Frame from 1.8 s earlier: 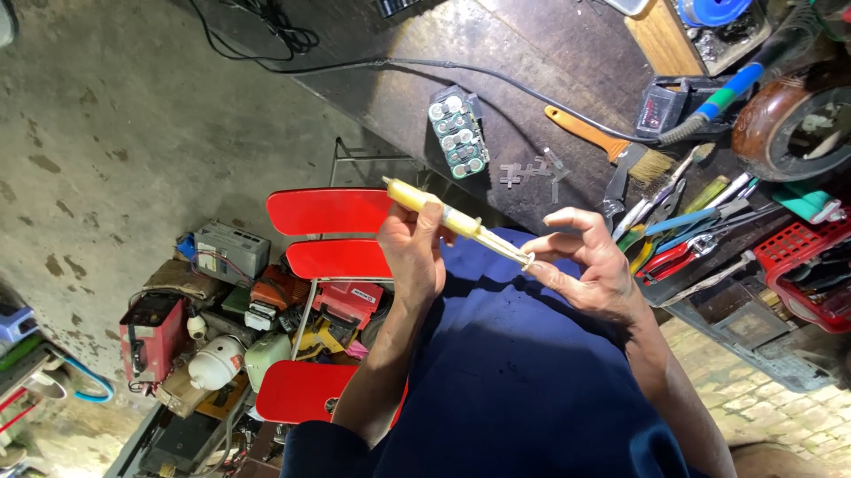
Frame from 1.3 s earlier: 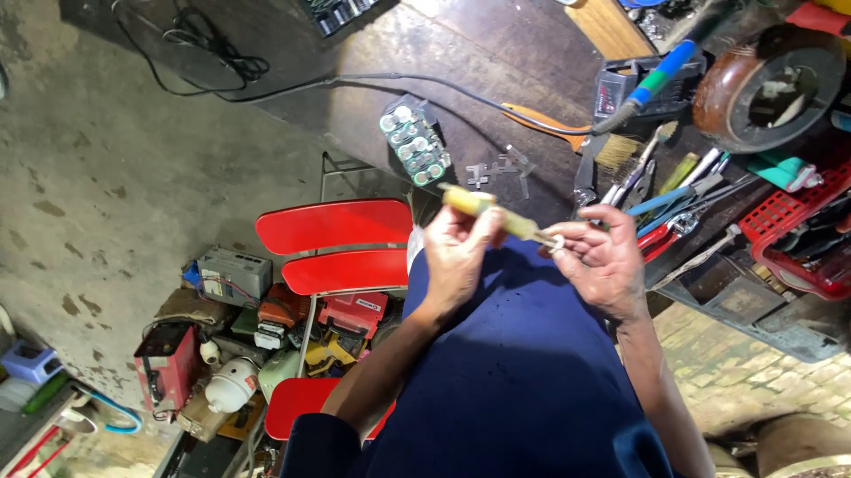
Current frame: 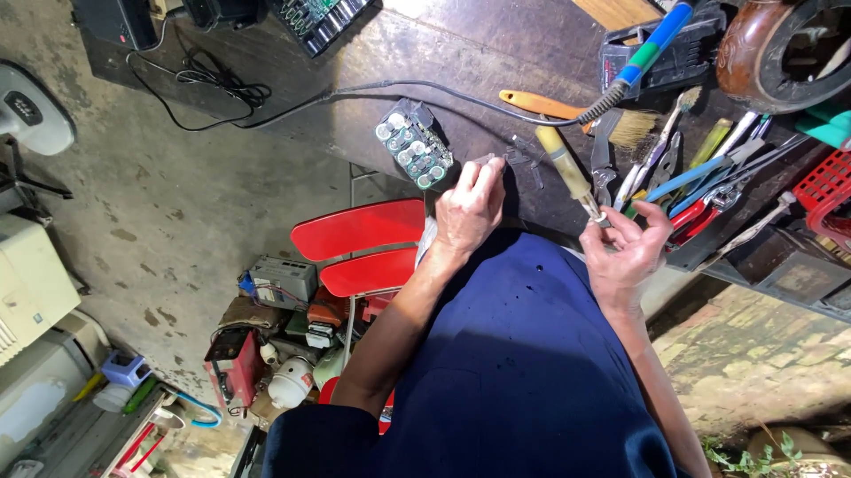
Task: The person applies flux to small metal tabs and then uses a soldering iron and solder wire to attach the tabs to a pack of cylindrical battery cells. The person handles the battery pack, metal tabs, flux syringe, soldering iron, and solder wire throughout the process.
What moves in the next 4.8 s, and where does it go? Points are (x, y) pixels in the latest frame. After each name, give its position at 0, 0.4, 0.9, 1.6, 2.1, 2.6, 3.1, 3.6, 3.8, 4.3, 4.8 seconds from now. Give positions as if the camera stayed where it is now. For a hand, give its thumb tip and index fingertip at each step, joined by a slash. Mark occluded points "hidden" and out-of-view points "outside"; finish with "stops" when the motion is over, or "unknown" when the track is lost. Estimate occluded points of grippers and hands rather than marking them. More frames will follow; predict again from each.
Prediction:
yellow flux syringe: (566, 167) (559, 165) (544, 165) stops
small H-shaped metal tab: hidden hidden hidden (496, 226) (488, 225) (489, 223) (492, 226) (487, 225) (487, 225) (491, 224) (507, 200)
left hand: (499, 176)/(505, 160) (503, 178)/(509, 156) (520, 188)/(517, 177) (497, 230)/(497, 215) (484, 231)/(488, 217) (484, 229)/(479, 213) (491, 237)/(484, 212) (489, 237)/(479, 218) (487, 236)/(478, 219) (490, 232)/(480, 217) (503, 203)/(506, 188)
right hand: (595, 222)/(634, 203) (587, 222)/(623, 204) (577, 227)/(598, 209) (531, 228)/(505, 218) (524, 230)/(503, 224) (525, 226)/(515, 209) (501, 227)/(566, 164) (500, 221)/(572, 158) (498, 224)/(574, 159) (529, 221)/(604, 159) (547, 211)/(611, 173)

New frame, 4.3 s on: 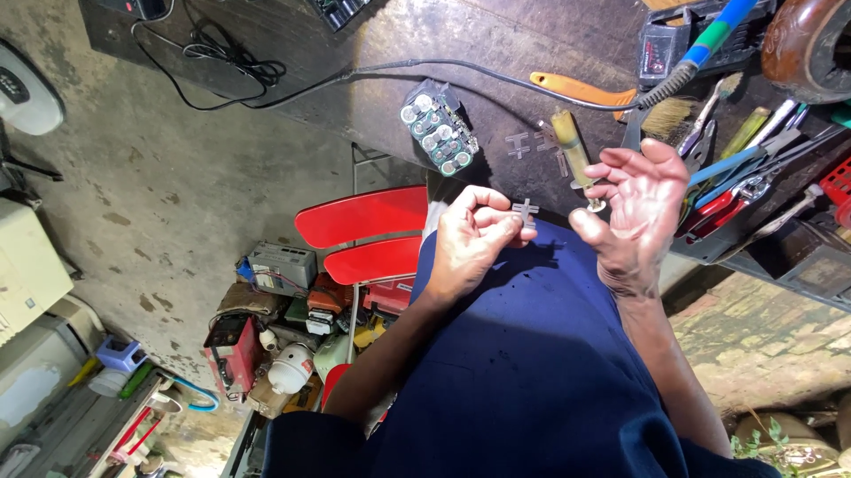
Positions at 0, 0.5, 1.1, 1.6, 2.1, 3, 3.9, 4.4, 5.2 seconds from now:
small H-shaped metal tab: (525, 211) (536, 187) hidden hidden (534, 183) stops
small H-shaped metal tab: (519, 145) (519, 145) hidden hidden hidden (535, 208) stops
left hand: (520, 220)/(508, 204) (528, 190)/(533, 174) (515, 159)/(514, 137) (526, 166)/(523, 135) (513, 172)/(523, 147) (526, 216)/(526, 210) (523, 218)/(524, 214) (526, 217)/(530, 210) (530, 219)/(523, 205)
right hand: (566, 209)/(649, 144) (580, 199)/(651, 160) (580, 198)/(654, 157) (568, 199)/(641, 153) (576, 199)/(648, 154) (546, 209)/(613, 158) (564, 212)/(626, 162) (573, 206)/(627, 157) (551, 208)/(613, 154)

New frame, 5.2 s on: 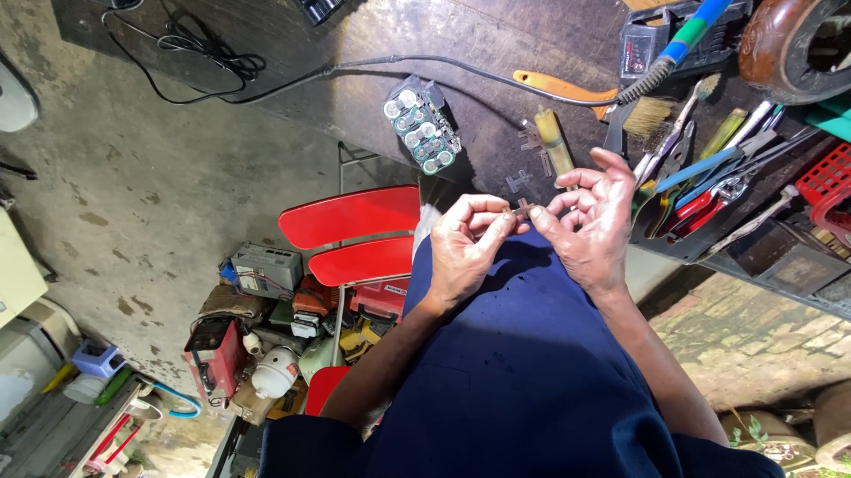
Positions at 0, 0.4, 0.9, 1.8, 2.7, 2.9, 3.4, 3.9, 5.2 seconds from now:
left hand: (514, 218)/(507, 203) (503, 210)/(501, 205) (505, 214)/(503, 208) (506, 212)/(508, 207) (511, 216)/(512, 211) (512, 215)/(513, 210) (510, 215)/(512, 212) (499, 195)/(504, 192) (503, 150)/(511, 128)
right hand: (534, 207)/(596, 153) (541, 227)/(531, 207) (543, 230)/(525, 218) (556, 234)/(531, 215) (552, 242)/(527, 217) (553, 243)/(528, 216) (580, 238)/(540, 215) (636, 244)/(566, 211) (601, 167)/(642, 139)

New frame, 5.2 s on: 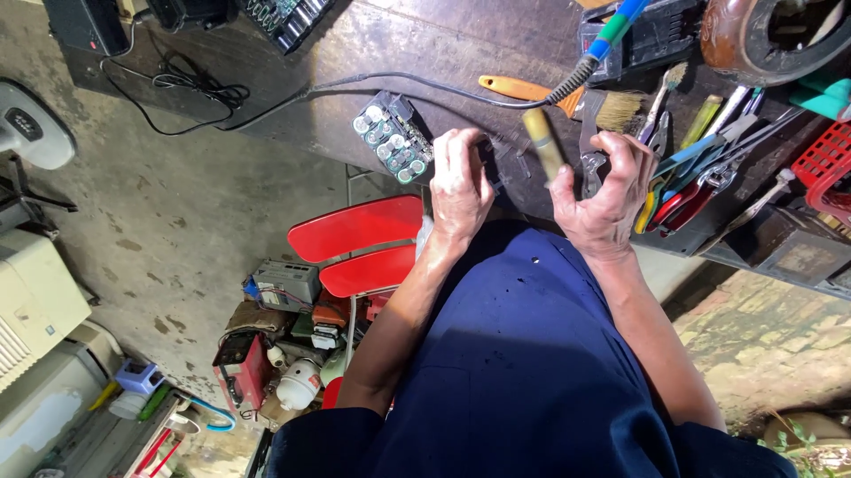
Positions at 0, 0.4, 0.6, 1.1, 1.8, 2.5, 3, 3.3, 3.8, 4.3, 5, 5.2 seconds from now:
left hand: (477, 154)/(479, 132) (493, 154)/(498, 133) (495, 156)/(501, 136) (505, 150)/(504, 129) (502, 163)/(507, 148) (493, 225)/(488, 203) (474, 215)/(474, 199) (476, 214)/(474, 202) (478, 218)/(477, 208) stops
right hand: (570, 163)/(602, 133) (564, 175)/(585, 151) (556, 182)/(578, 157) (562, 183)/(587, 156) (564, 182)/(587, 154) (525, 219)/(516, 211) (515, 224)/(499, 219) (510, 231)/(485, 231) (516, 226)/(484, 235) (524, 218)/(504, 224) (527, 223)/(494, 226) (529, 226)/(495, 230)

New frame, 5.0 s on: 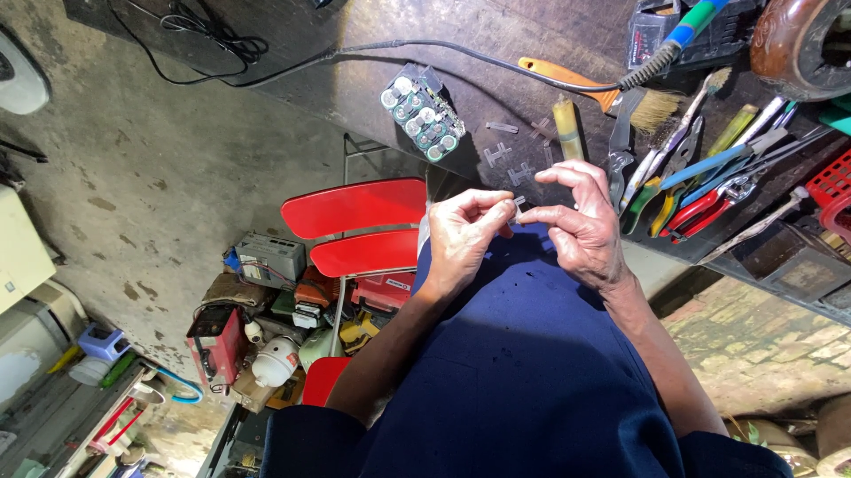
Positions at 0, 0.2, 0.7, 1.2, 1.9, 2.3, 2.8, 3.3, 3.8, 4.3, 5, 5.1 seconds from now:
small H-shaped metal tab: (517, 208) (519, 209) (517, 200) (506, 167) hidden hidden hidden hidden hidden hidden hidden hidden
small H-shaped metal tab: (541, 129) (541, 129) (541, 129) (541, 129) (541, 129) (541, 129) (541, 129) (537, 152) (532, 177) (527, 203) stops
left hand: (511, 201)/(509, 191) (509, 202)/(508, 192) (506, 194)/(504, 184) (494, 167)/(496, 159) (529, 150)/(529, 135) (542, 130)/(545, 122) (554, 139)/(524, 119) (555, 140)/(540, 130) (528, 181)/(526, 157) (523, 202)/(522, 189) (521, 208)/(522, 191) (522, 209)/(523, 193)
right hand: (554, 215)/(522, 215) (557, 218)/(523, 219) (557, 221)/(529, 219) (592, 194)/(597, 165) (602, 180)/(611, 157) (604, 179)/(614, 156) (609, 179)/(619, 157) (607, 185)/(617, 162) (591, 195)/(593, 172) (567, 202)/(537, 193) (578, 199)/(545, 194) (579, 197)/(544, 193)

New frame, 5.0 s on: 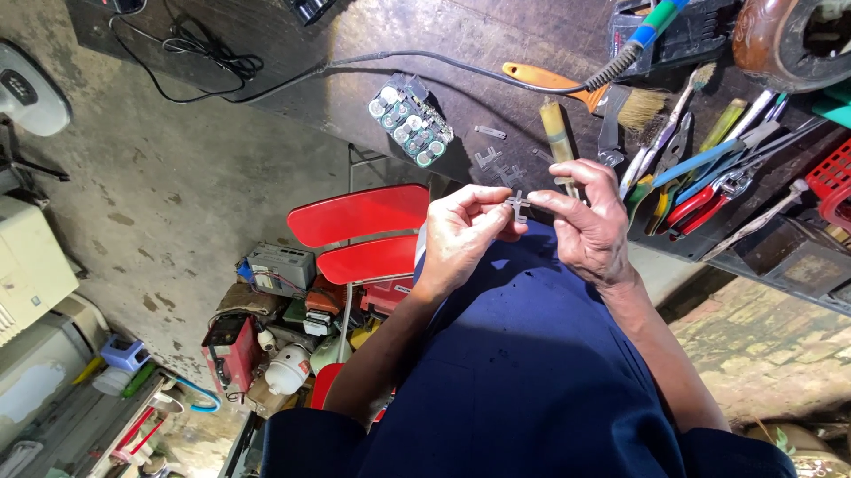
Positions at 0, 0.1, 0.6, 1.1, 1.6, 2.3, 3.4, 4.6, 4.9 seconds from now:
yellow flux syringe: (557, 138) (557, 138) (557, 138) (557, 138) (557, 138) (557, 138) (557, 138) (616, 176) (633, 201)
left hand: (509, 209)/(510, 192) (510, 210)/(512, 194) (512, 212)/(512, 195) (509, 212)/(509, 195) (505, 206)/(507, 188) (508, 202)/(510, 185) (544, 153)/(569, 136) (573, 194)/(581, 176) (607, 228)/(606, 205)
right hand: (564, 199)/(530, 194) (565, 196)/(529, 193) (563, 203)/(531, 202) (556, 207)/(520, 209) (572, 201)/(553, 193) (561, 195)/(520, 191) (610, 193)/(613, 170) (660, 213)/(673, 189) (673, 203)/(667, 192)

